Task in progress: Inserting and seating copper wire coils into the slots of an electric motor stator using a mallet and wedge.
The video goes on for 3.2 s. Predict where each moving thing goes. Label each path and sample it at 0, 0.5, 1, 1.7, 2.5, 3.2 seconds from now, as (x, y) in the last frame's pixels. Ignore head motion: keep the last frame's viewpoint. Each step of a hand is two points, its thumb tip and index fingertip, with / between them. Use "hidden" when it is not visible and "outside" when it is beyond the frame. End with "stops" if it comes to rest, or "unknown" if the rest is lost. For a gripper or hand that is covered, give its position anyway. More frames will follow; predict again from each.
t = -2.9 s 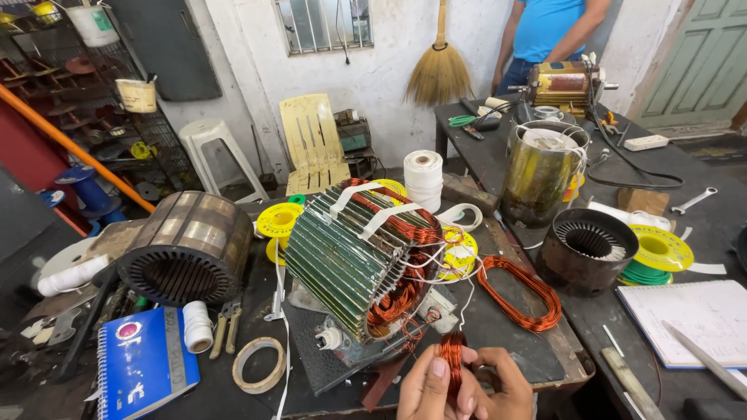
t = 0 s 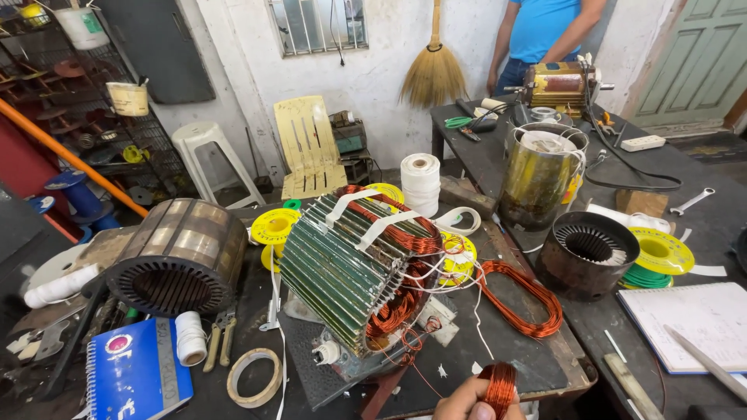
copper wire coil: (500, 392) (497, 384) (487, 375) (478, 368) stops
left hand: (495, 384)/(519, 395) (493, 387)/(510, 385) (493, 374)/(504, 378) (481, 361)/(498, 369) (460, 357)/(481, 359) (473, 362)/(490, 368)

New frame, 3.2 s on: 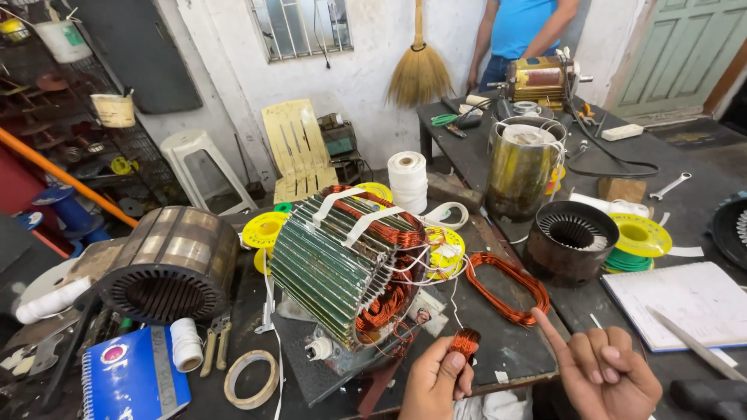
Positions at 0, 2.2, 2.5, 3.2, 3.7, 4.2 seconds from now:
copper wire coil: (462, 352) (467, 352) (468, 351) (474, 361) (468, 366) (468, 373)
left hand: (461, 346)/(478, 352) (467, 343)/(479, 360) (469, 344)/(483, 351) (473, 356)/(492, 360) (466, 341)/(487, 362) (464, 345)/(486, 372)
right hand: (607, 351)/(625, 376) (500, 399)/(493, 356) (496, 377)/(489, 361) (456, 384)/(462, 327) (447, 389)/(464, 322) (474, 366)/(463, 341)

